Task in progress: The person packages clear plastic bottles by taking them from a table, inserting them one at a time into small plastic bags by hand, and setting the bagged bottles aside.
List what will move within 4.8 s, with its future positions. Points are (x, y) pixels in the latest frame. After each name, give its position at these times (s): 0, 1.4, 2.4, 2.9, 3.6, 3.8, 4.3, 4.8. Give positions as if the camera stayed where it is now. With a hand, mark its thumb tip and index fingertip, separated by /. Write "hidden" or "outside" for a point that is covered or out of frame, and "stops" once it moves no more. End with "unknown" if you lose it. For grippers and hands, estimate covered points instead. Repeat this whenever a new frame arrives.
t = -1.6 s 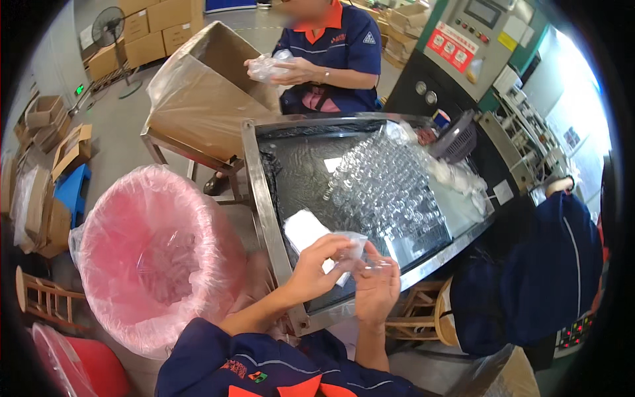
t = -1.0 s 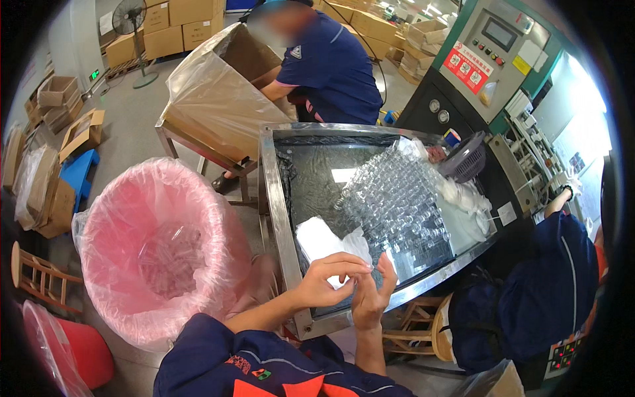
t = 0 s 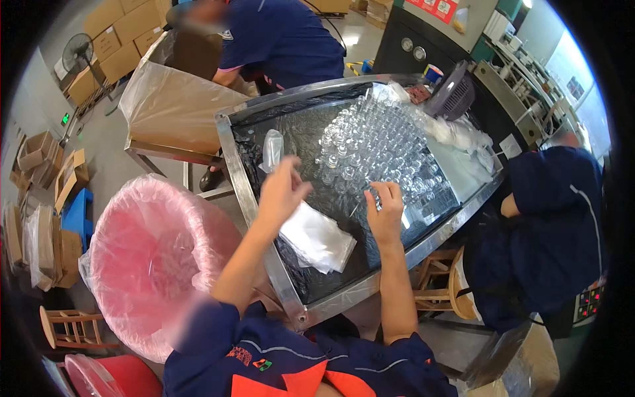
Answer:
clear plastic bottle: (374, 198) (367, 239) (373, 258) (359, 255) (336, 236) (326, 225) (281, 149) (284, 156)
small plastic bag: hidden (318, 243) (324, 249) (318, 249) (328, 227) (323, 227) (281, 150) (283, 158)
left hand: (306, 192)/(298, 168) (313, 243)/(310, 237) (319, 252)/(318, 239) (322, 252)/(318, 236) (330, 261)/(340, 240) (322, 234)/(335, 195) (289, 157)/(286, 141) (308, 244)/(305, 234)
right hand: (368, 194)/(373, 186) (387, 246)/(372, 236) (375, 255)/(364, 245) (387, 254)/(371, 246) (346, 248)/(347, 237) (335, 231)/(339, 217) (369, 191)/(380, 177) (384, 229)/(397, 213)

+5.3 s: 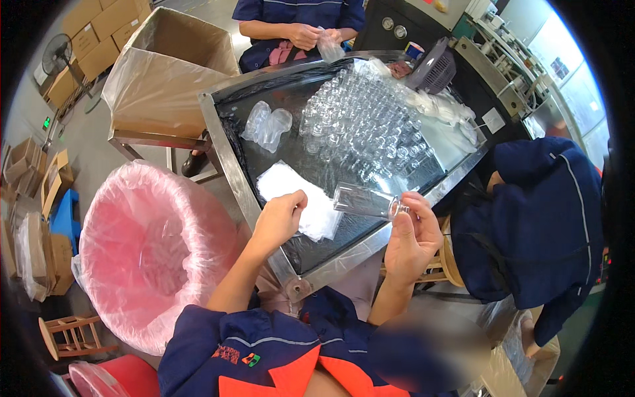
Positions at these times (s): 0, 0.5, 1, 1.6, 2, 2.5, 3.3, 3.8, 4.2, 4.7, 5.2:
clear plastic bottle: (257, 121) (257, 121) (257, 121) (257, 121) (257, 121) (257, 121) (257, 121) (257, 121) (252, 116) (245, 111) (237, 105)
small plastic bag: (256, 123) (256, 123) (256, 123) (256, 123) (256, 123) (256, 123) (256, 123) (256, 123) (251, 118) (244, 112) (237, 107)
clear plastic bottle: (369, 202) (369, 214) (369, 218) (340, 223) (251, 186) (226, 166) (330, 204) (323, 195) (272, 116) (284, 126) (266, 102)
small plastic bag: hidden hidden hidden hidden hidden hidden (320, 176) (321, 185) (273, 116) (282, 129) (266, 102)
left hand: (302, 209)/(300, 205) (305, 209)/(304, 205) (303, 211)/(306, 208) (305, 209)/(305, 207) (311, 220)/(314, 217) (310, 209)/(311, 205) (317, 206)/(317, 189) (312, 216)/(317, 194) (270, 134)/(268, 104) (285, 132)/(276, 115) (285, 122)/(276, 109)
right hand: (394, 216)/(407, 202) (405, 222)/(402, 223) (393, 235)/(404, 234) (389, 227)/(389, 232) (319, 189)/(318, 198) (274, 180)/(279, 176) (352, 201)/(343, 199) (325, 207)/(326, 195) (318, 166)/(324, 148) (329, 158)/(337, 144) (332, 157)/(339, 152)

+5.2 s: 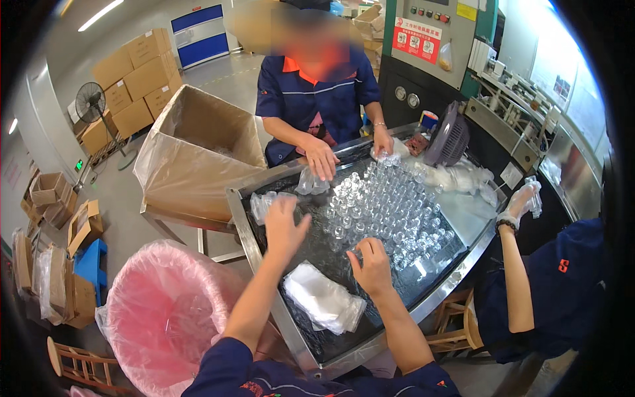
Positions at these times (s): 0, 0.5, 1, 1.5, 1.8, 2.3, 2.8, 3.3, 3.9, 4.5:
clear plastic bottle: (356, 257) (357, 260) (355, 263) (355, 263) (358, 261) (355, 273) (353, 286) (351, 291) (346, 302) (334, 300)
left hand: (306, 221)/(296, 209) (328, 300)/(326, 293) (329, 308)/(332, 304) (328, 297)/(325, 292) (335, 306)/(329, 303) (339, 309)/(342, 306) (335, 306)/(330, 301) (333, 303)/(330, 299) (323, 297)/(319, 292) (331, 313)/(330, 291)
right hand: (351, 255)/(358, 250) (351, 257)/(357, 248) (351, 260)/(353, 253) (348, 262)/(355, 256) (351, 263)/(359, 252) (381, 278)/(384, 269) (382, 296)/(397, 281) (386, 303)/(398, 284) (375, 302)/(367, 283) (348, 308)/(350, 297)

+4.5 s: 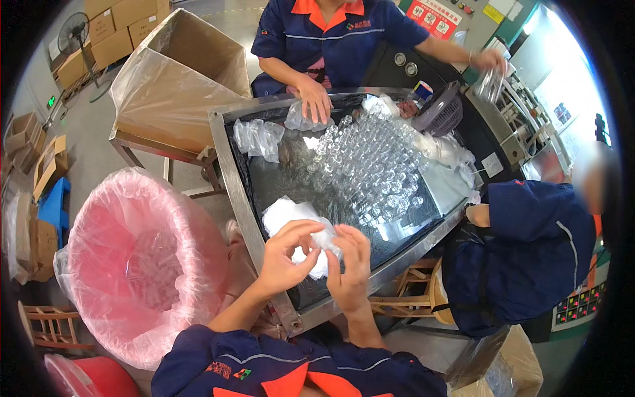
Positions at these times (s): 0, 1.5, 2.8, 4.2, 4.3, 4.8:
clear plastic bottle: (327, 238) (289, 151) (289, 151) hidden hidden hidden
small plastic bag: (319, 233) (288, 153) (288, 153) hidden hidden hidden
clear plastic bottle: hidden (367, 234) (383, 245) (376, 239) stops
left hand: (317, 254)/(321, 229) (308, 254)/(303, 243) (309, 247)/(309, 242) (309, 247)/(309, 243) (309, 247)/(307, 244) (302, 236)/(300, 232)
right hand: (337, 250)/(342, 238) (385, 241)/(396, 226) (412, 249)/(428, 237) (375, 236)/(366, 220) (374, 238)/(367, 221) (390, 246)/(407, 224)

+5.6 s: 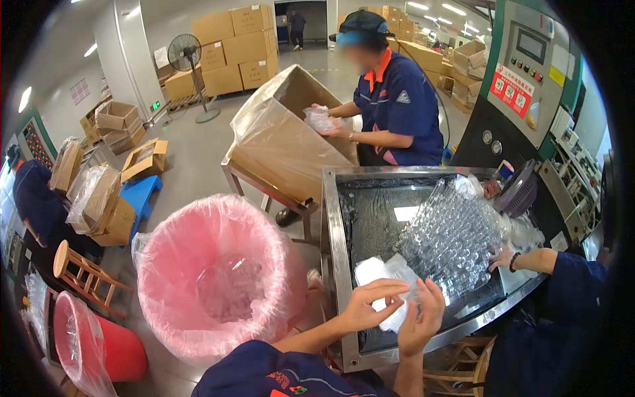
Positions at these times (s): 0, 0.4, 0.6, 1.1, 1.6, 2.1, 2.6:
clear plastic bottle: (409, 285) (409, 269) (383, 203) (374, 213) stops
small plastic bag: (401, 274) (408, 269) (383, 203) (373, 215) stops
clear plastic bottle: hidden hidden hidden hidden (441, 269) (433, 293) (439, 305)
left hand: (399, 301)/(406, 286) (402, 282)/(419, 248) (383, 219)/(383, 195) (396, 282)/(395, 268) (390, 300)/(388, 291) (387, 297)/(390, 291) (384, 296)/(377, 284)
right hand: (423, 301)/(430, 292) (414, 278)/(420, 266) (434, 270)/(444, 257) (430, 274)/(442, 256) (435, 267)/(439, 265) (446, 299)/(453, 287) (452, 314)/(464, 297)

